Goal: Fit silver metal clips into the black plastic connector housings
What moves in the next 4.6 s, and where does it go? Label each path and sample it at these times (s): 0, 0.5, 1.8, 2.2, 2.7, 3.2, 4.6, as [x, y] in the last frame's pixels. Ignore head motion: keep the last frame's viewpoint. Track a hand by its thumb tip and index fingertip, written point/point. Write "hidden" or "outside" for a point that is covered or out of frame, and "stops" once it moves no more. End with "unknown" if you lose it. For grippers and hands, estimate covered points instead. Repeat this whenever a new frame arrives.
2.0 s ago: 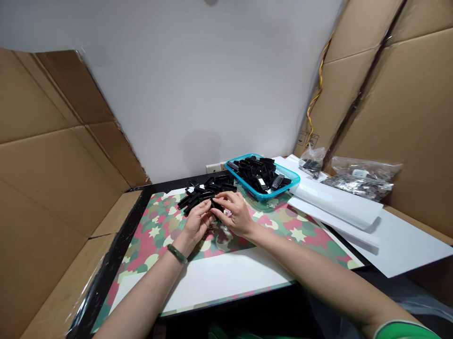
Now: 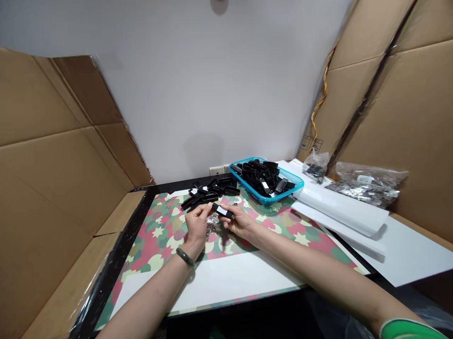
black plastic connector housing: hidden hidden [208, 197] [220, 205] [218, 205] [216, 201] [198, 201]
left hand: [212, 203]/[213, 207] [213, 202]/[213, 202] [202, 199]/[203, 195] [216, 207]/[213, 196] [214, 205]/[213, 197] [212, 203]/[212, 196] [209, 200]/[205, 193]

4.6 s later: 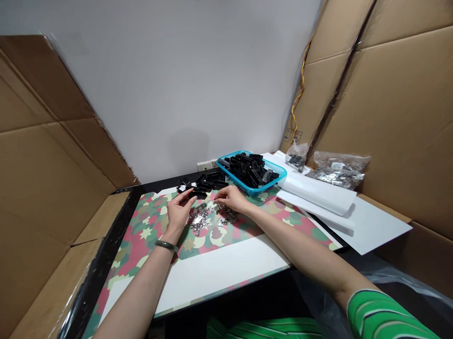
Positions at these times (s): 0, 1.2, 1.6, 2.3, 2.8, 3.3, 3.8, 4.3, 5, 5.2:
black plastic connector housing: [187, 198] [187, 199] [185, 193] [202, 201] [206, 198] [205, 198] [206, 198] stops
left hand: [198, 196]/[193, 189] [197, 196]/[193, 189] [192, 192]/[189, 187] [202, 195]/[201, 194] [212, 204]/[208, 193] [206, 203]/[205, 194] [207, 205]/[206, 195] [208, 204]/[206, 194] [205, 199]/[208, 194] [206, 199]/[208, 197]
right hand: [214, 200]/[213, 203] [213, 206]/[211, 206] [211, 210]/[212, 212] [205, 202]/[207, 205] [207, 198]/[211, 201] [206, 196]/[208, 199] [205, 198]/[207, 201] [205, 195]/[207, 202] [210, 191]/[211, 196] [210, 192]/[211, 196]

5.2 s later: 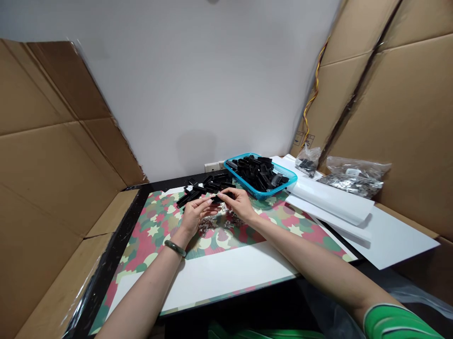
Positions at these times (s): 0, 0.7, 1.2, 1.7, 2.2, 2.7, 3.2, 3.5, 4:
black plastic connector housing: [217, 199] [217, 198] [220, 208] [221, 209] [218, 208] [216, 206] [213, 198] [214, 200] [212, 202]
right hand: [218, 194]/[218, 198] [219, 192]/[218, 199] [215, 209]/[213, 206] [217, 208]/[212, 209] [217, 211]/[208, 207] [217, 210]/[208, 205] [215, 198]/[211, 195] [215, 197]/[211, 198] [214, 198]/[209, 192]

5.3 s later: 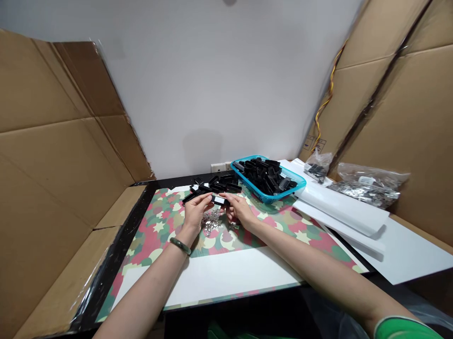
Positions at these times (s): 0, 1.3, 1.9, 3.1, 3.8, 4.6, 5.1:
black plastic connector housing: hidden [217, 217] [216, 198] [202, 198] [217, 204] [217, 203] [220, 201]
left hand: [214, 196]/[212, 193] [215, 200]/[216, 197] [216, 199]/[213, 192] [209, 195]/[208, 188] [221, 206]/[222, 200] [222, 207]/[223, 200] [217, 198]/[216, 192]
right hand: [224, 194]/[218, 196] [223, 216]/[219, 211] [221, 203]/[222, 198] [218, 214]/[218, 215] [223, 200]/[224, 196] [222, 202]/[225, 200] [225, 196]/[223, 199]

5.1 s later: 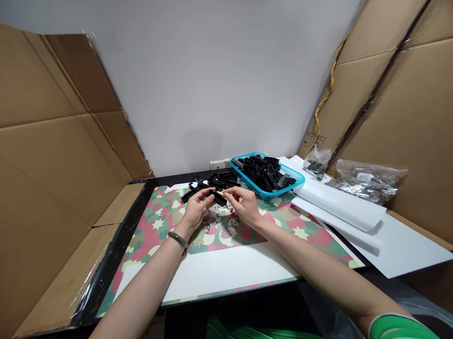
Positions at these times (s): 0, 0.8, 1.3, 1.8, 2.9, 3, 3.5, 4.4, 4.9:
black plastic connector housing: [219, 198] [219, 205] [220, 205] [222, 207] [222, 206] [222, 206] [221, 204] [221, 204] [222, 208]
left hand: [216, 195]/[215, 189] [213, 200]/[215, 195] stops
right hand: [223, 193]/[222, 196] [215, 214]/[209, 194] [215, 213]/[210, 196] [214, 213]/[211, 200] [219, 210]/[211, 199] [219, 210]/[212, 199] [220, 209]/[211, 198] [219, 209]/[210, 198] [216, 215]/[209, 199]

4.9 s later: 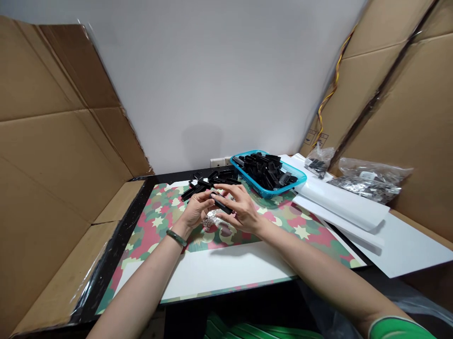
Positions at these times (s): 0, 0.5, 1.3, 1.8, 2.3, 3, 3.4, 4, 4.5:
black plastic connector housing: [222, 206] [223, 203] [220, 201] [221, 200] [222, 199] [222, 196] [228, 195] [222, 194] [220, 195]
left hand: [217, 201]/[218, 194] [225, 209]/[224, 198] [225, 208]/[225, 197] [222, 203]/[223, 196] [222, 201]/[216, 192] [219, 198]/[213, 189] [220, 199]/[217, 189] [214, 191]/[213, 191] [211, 190]/[209, 190]
right hand: [216, 214]/[209, 197] [219, 202]/[216, 191] [218, 202]/[217, 191] [218, 200]/[218, 195] [219, 199]/[220, 193] [221, 196]/[218, 195] [221, 199]/[225, 194] stops

